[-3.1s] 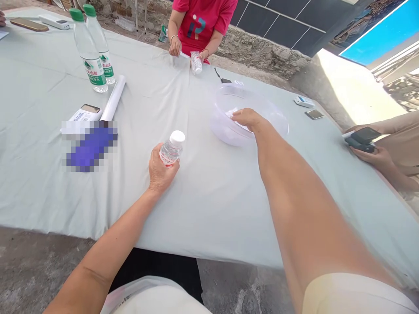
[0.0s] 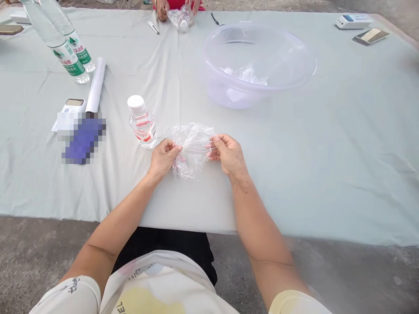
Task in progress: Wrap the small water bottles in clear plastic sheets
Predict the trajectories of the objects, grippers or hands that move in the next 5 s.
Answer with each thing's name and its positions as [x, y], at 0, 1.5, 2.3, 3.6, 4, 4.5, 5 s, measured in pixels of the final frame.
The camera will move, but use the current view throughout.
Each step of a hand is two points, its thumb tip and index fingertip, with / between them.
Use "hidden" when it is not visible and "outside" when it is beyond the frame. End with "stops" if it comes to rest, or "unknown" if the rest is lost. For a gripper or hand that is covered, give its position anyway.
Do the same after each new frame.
small water bottle with red label: [142, 123] [142, 123] [161, 122] [167, 178] [166, 178] [160, 178] [165, 173]
clear plastic sheet: [192, 150] [191, 175] [176, 184] [173, 180] [170, 186] [170, 178] [167, 178]
left hand: [182, 147]/[175, 150] [169, 204]/[172, 159] [172, 214]/[175, 166] [172, 207]/[163, 153] [152, 183]/[158, 155] [135, 148]/[135, 146] [134, 199]/[134, 209]
right hand: [207, 136]/[208, 143] [205, 175]/[204, 146] [152, 117]/[154, 125] [154, 176]/[166, 181] [153, 179]/[162, 175] [144, 176]/[165, 178] [152, 164]/[172, 174]

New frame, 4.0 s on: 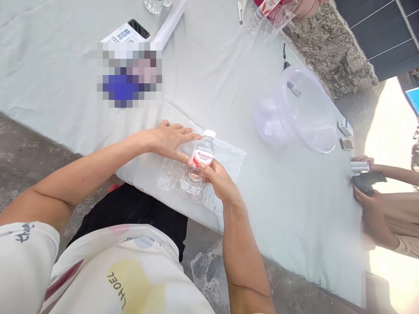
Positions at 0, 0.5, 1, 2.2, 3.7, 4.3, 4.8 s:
small water bottle with red label: [200, 164] [193, 161] [201, 159] [190, 153] [220, 174] [213, 172] [217, 172]
clear plastic sheet: [203, 173] [200, 165] [204, 165] [196, 166] [224, 186] [221, 189] [221, 189]
left hand: [191, 162]/[200, 139] [184, 119]/[179, 116] [160, 167]/[155, 176] [178, 176]/[178, 170] unknown
right hand: [196, 159]/[193, 159] [187, 152]/[197, 163] [201, 146]/[208, 163] [213, 138]/[207, 134] [259, 165]/[244, 158] [234, 162]/[221, 154] [231, 166]/[222, 153]

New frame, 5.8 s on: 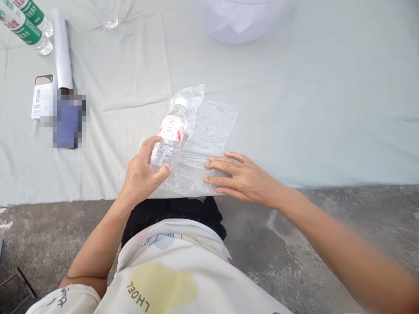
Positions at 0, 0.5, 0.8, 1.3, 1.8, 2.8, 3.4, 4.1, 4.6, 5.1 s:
small water bottle with red label: [171, 133] [183, 138] [176, 138] [176, 140] [219, 150] [251, 134] [159, 41] [136, 12] outside outside
clear plastic sheet: [195, 144] [197, 147] [199, 142] [190, 154] [221, 144] [255, 133] [161, 41] [136, 12] outside outside
clear plastic sheet: hidden hidden hidden hidden hidden hidden hidden hidden outside [181, 4]
left hand: [164, 165]/[161, 140] [170, 171]/[180, 147] [160, 170]/[170, 145] [165, 179]/[181, 155] [229, 216]/[244, 198] [189, 178]/[195, 132] [155, 110]/[180, 109] [180, 113]/[192, 120] stops
right hand: [217, 185]/[206, 181] [206, 141]/[201, 147] [228, 104]/[221, 91] [187, 115]/[173, 123] [256, 120]/[239, 112] unknown

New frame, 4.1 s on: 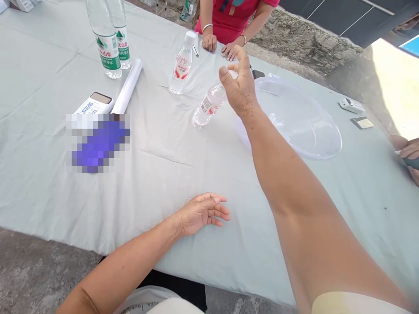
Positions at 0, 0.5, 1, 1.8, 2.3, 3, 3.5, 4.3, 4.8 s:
small water bottle with red label: [211, 103] [223, 53] stops
clear plastic sheet: [211, 103] [222, 54] stops
clear plastic sheet: hidden [288, 123] [270, 146] [231, 194] [271, 202] [334, 240] [305, 216] [262, 222] [237, 210]
left hand: [224, 199]/[224, 202] [226, 198]/[225, 201] [225, 200]/[226, 201] [209, 180]/[207, 179] [198, 169]/[196, 172] [227, 210]/[235, 192] [235, 192]/[236, 197] [168, 166]/[168, 158] [186, 219]/[200, 182]

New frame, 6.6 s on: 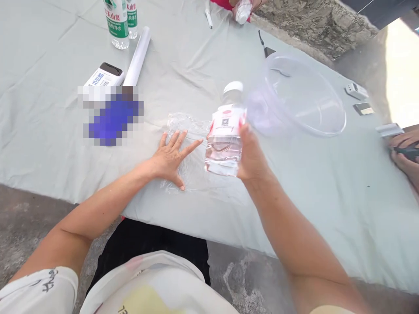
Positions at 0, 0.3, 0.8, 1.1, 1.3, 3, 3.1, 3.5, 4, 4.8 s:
small water bottle with red label: [227, 133] [206, 147] [190, 151] [189, 151] [189, 151] [191, 154] [188, 154] [188, 157] [188, 157] [206, 153]
clear plastic sheet: [196, 157] [203, 155] [202, 155] [202, 156] [202, 155] [205, 160] [205, 160] [204, 160] [201, 164] [222, 159]
left hand: [183, 190]/[197, 141] [186, 189]/[196, 134] [167, 131]/[165, 126] [167, 141]/[164, 144] [169, 139]/[170, 129] [170, 191]/[167, 171] [170, 191]/[166, 170] [169, 189]/[156, 181] [168, 187]/[170, 191] [221, 192]/[227, 183]
right hand: [239, 113]/[207, 124] [212, 137]/[195, 136] [183, 141]/[190, 148] [184, 144]/[193, 135] [184, 146]/[194, 133] [192, 142]/[187, 147] [190, 145]/[185, 143] [178, 131]/[169, 129] [163, 136]/[170, 139] [225, 138]/[211, 140]

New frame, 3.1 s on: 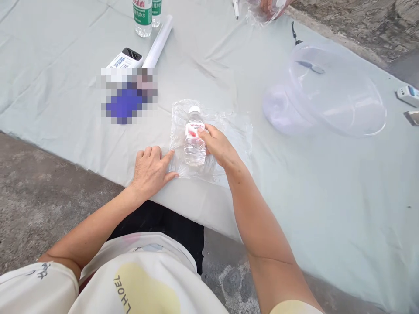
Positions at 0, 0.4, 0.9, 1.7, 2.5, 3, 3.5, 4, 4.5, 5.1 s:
small water bottle with red label: [194, 138] [195, 141] [195, 141] [213, 140] [219, 139] [242, 145] [254, 141] [272, 158] [268, 156] [249, 152]
clear plastic sheet: [211, 144] [210, 144] [207, 148] [229, 146] [236, 145] [254, 153] [257, 151] [278, 156] [273, 157] [252, 152]
left hand: [174, 173]/[172, 153] [173, 170]/[161, 162] [172, 167]/[173, 171] [223, 179]/[231, 170] [225, 186]/[232, 176] [248, 176]/[259, 171] [269, 157]/[266, 144] [260, 180]/[289, 171] [261, 174]/[268, 155] [231, 120]/[234, 126]
right hand: [198, 128]/[194, 128] [187, 113]/[179, 111] [173, 119]/[179, 122] [235, 124]/[220, 125] [233, 132]/[226, 123] [246, 147]/[242, 133] [283, 148]/[277, 141] [335, 150]/[322, 143] [347, 154]/[298, 145] [307, 153]/[303, 147]

